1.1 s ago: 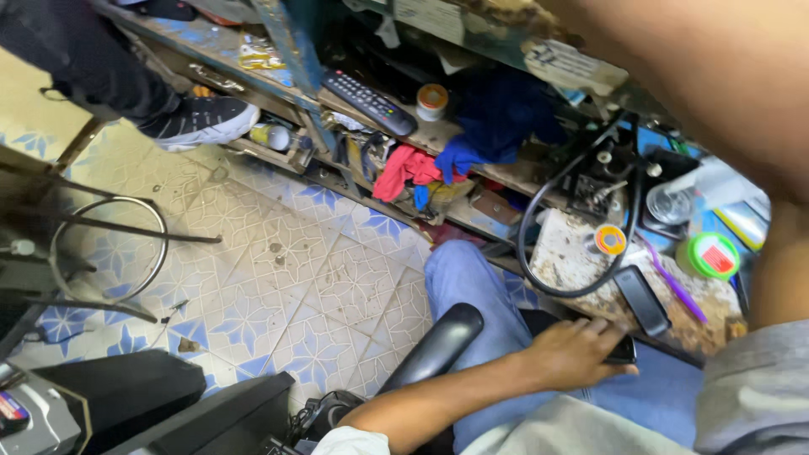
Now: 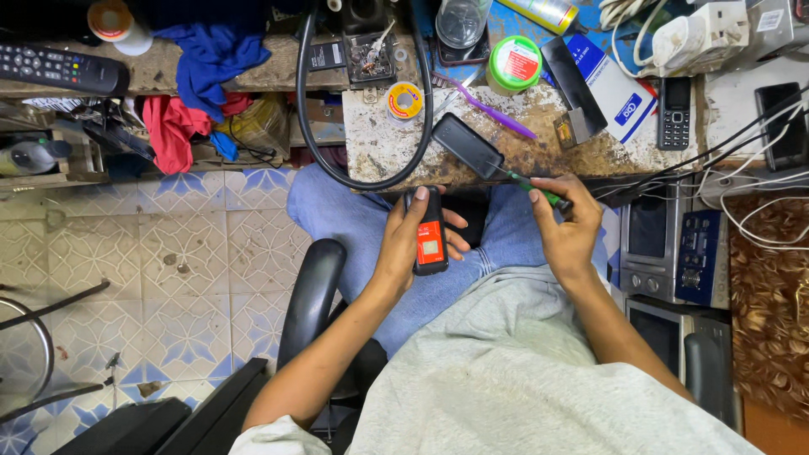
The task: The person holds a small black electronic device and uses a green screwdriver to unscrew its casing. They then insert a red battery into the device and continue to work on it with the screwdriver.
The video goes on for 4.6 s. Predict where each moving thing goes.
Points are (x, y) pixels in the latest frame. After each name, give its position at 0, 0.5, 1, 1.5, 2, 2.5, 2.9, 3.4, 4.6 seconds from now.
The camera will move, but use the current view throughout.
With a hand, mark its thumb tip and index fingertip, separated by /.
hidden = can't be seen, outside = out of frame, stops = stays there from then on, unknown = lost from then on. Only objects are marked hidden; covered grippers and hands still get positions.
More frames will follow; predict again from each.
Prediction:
black phone with red battery: (427, 231) (429, 226) (435, 231) (438, 236) (436, 237) (436, 236) (436, 228) (432, 220) (423, 214)
green screwdriver: (533, 188) (539, 183) (514, 204) (501, 214) (495, 216) (495, 218) (498, 216) (498, 215) (493, 225)
left hand: (425, 195)/(447, 198) (412, 191)/(443, 194) (406, 194)/(465, 194) (449, 218)/(464, 190) (448, 219)/(461, 192) (449, 220)/(460, 192) (448, 219)/(454, 191) (444, 218)/(448, 186) (437, 213)/(438, 180)
right hand: (533, 192)/(533, 187) (540, 187)/(542, 183) (547, 208)/(537, 204) (528, 221)/(524, 216) (522, 225)/(518, 221) (522, 225)/(520, 222) (524, 222)/(522, 219) (527, 213)/(519, 214) (503, 243)/(514, 226)

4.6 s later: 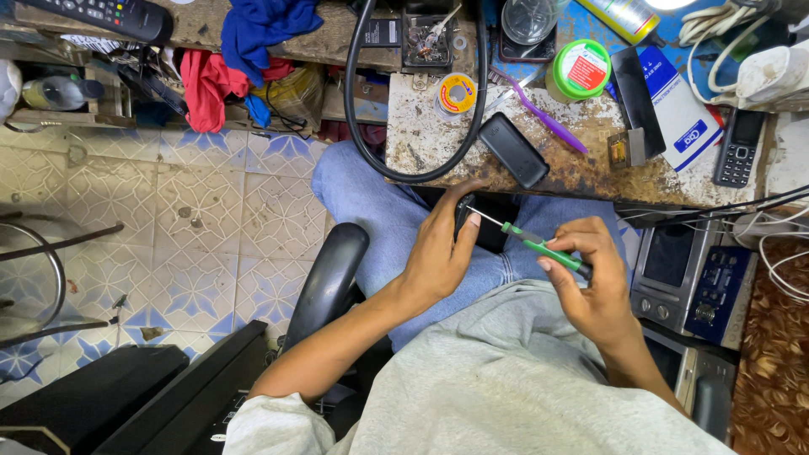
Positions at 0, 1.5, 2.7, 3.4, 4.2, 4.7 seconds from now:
black phone with red battery: (463, 220) (458, 225) (451, 217) (443, 214) (433, 206) (431, 205)
green screwdriver: (533, 243) (521, 226) (514, 223) (559, 128) (554, 132) (554, 132)
black phone back cover: (513, 149) (513, 149) (513, 149) (513, 149) (521, 185) (470, 214)
left hand: (478, 222)/(483, 187) (467, 235)/(474, 205) (466, 220)/(475, 193) (421, 182)/(467, 171) (416, 182)/(438, 166) (404, 184)/(440, 162)
right hand: (541, 263)/(556, 247) (546, 239)/(566, 236) (542, 244)/(544, 224) (546, 170)/(555, 144) (526, 214)/(526, 219) (489, 244)/(483, 216)

